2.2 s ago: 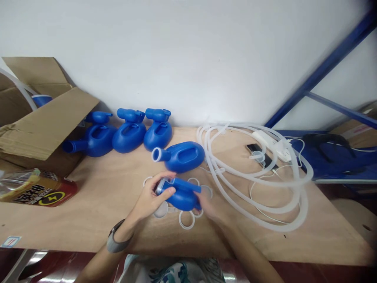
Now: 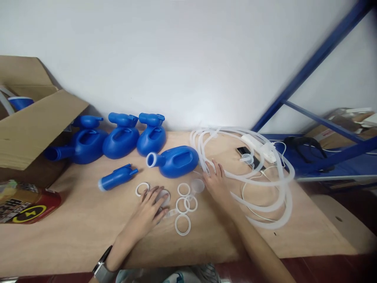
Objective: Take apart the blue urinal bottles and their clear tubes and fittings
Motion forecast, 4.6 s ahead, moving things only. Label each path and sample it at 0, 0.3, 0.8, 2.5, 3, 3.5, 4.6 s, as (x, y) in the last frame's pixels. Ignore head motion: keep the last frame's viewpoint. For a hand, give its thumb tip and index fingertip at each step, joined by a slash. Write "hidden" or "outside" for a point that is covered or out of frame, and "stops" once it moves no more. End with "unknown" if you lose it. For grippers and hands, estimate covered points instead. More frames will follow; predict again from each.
clear tube with cap fitting: (242, 179) (239, 180) (237, 178) (194, 216) (184, 191) (181, 181) (182, 180)
left hand: (165, 208)/(169, 195) (165, 205)/(167, 194) (180, 198)/(184, 186) unknown
right hand: (203, 176)/(202, 173) (200, 173)/(199, 174) (199, 179)/(197, 181) (225, 177)/(218, 176) (214, 175)/(208, 173) (196, 166)/(198, 163) (174, 163)/(174, 149)

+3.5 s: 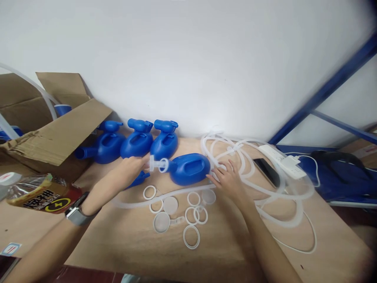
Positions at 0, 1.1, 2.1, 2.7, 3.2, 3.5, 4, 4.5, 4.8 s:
clear tube with cap fitting: (191, 189) (193, 189) (193, 183) (191, 190) (190, 189) (189, 197) (187, 217) (190, 202) (190, 202)
large white ring: (191, 237) (191, 237) (191, 237) (191, 237) (191, 237) (191, 237) (191, 237) (206, 257) (199, 226)
translucent round lid with strap: (162, 222) (162, 222) (162, 222) (162, 222) (162, 222) (162, 222) (162, 222) (174, 251) (176, 240)
left hand: (147, 166)/(149, 168) (162, 176)/(166, 163) (160, 177)/(174, 166) (165, 183)/(176, 169) (169, 185)/(171, 168) (171, 175)/(165, 164) (149, 173)/(149, 155) (174, 269)/(185, 252) (174, 256)/(184, 237)
right hand: (208, 175)/(210, 172) (185, 170)/(185, 155) (184, 172)/(185, 157) (183, 174)/(186, 159) (181, 173)/(187, 159) (182, 171)/(187, 159) (200, 175)/(198, 160) (203, 266)/(191, 243) (196, 231)/(189, 211)

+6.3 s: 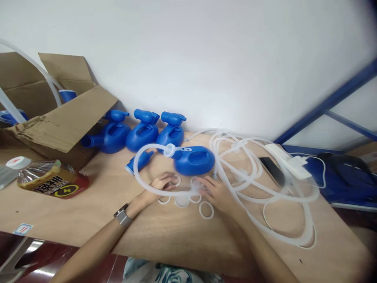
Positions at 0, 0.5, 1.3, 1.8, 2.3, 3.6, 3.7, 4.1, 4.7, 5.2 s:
blue urinal bottle: (193, 161) (192, 165) (197, 166) (199, 166) (199, 166) (199, 166) (198, 165) (199, 167) stops
clear tube with cap fitting: (188, 193) (188, 193) (200, 204) (207, 217) (207, 223) (210, 224) (209, 224) (211, 223) (210, 224) (213, 229)
small white ring: (175, 181) (178, 191) stops
left hand: (173, 185)/(177, 179) (146, 181)/(154, 180) (178, 161)/(172, 156) (180, 158)/(182, 148) (180, 159)/(184, 156) (182, 157)/(182, 157) (182, 158)/(184, 157) (181, 157)/(181, 159) (182, 161)/(183, 161) (184, 162)/(186, 161)
right hand: (199, 187)/(195, 177) (188, 168)/(191, 151) (183, 174)/(191, 153) (184, 172)/(189, 147) (185, 171)/(184, 155) (188, 172)/(185, 157) stops

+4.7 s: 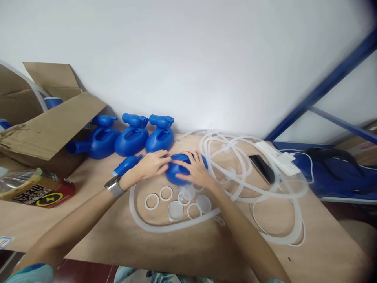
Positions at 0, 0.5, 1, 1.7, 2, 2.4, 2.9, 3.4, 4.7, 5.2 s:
small blue funnel attachment: (127, 165) (127, 165) (127, 165) (127, 165) (127, 165) (127, 167) (129, 167) (187, 154) (174, 118) (144, 117)
blue urinal bottle: (183, 169) (183, 170) (183, 169) (183, 170) (182, 169) (183, 169) (183, 167) (191, 168) (170, 150) (149, 151)
clear tube with cap fitting: (183, 226) (183, 230) (183, 231) (187, 227) (182, 234) (172, 237) (172, 237) (172, 237) (190, 242) (195, 202)
left hand: (168, 163)/(170, 163) (170, 164)/(172, 163) (169, 164)/(172, 164) (170, 161)/(169, 161) (162, 158)/(165, 152) (131, 172)/(126, 161) (127, 167)/(128, 158) (189, 155)/(183, 145) (132, 129)/(125, 122) unknown
right hand: (176, 175)/(173, 161) (176, 175)/(173, 160) (175, 175)/(174, 161) (175, 175)/(171, 162) (176, 175)/(173, 158) (186, 164)/(186, 149) (192, 157)/(190, 153) (192, 158)/(190, 153) (217, 240)/(207, 221) (226, 194)/(219, 190)

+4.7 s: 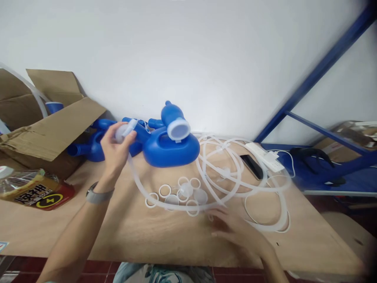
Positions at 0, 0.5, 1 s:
small blue funnel attachment: (174, 119) (148, 119) (123, 119)
blue urinal bottle: (170, 149) (150, 150) (130, 151)
clear tube with cap fitting: (191, 208) (192, 199) (186, 220)
right hand: (213, 230)/(204, 213) (220, 190)/(214, 187) (234, 172)/(232, 167)

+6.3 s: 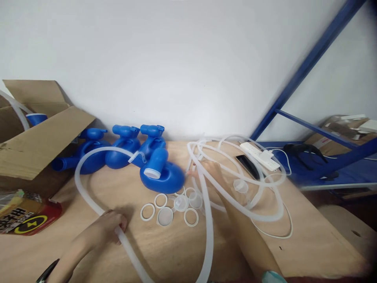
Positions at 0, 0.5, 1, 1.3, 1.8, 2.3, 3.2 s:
clear tube with cap fitting: (198, 241) (205, 231) (211, 225) (213, 219) (236, 227) (215, 218) (220, 217)

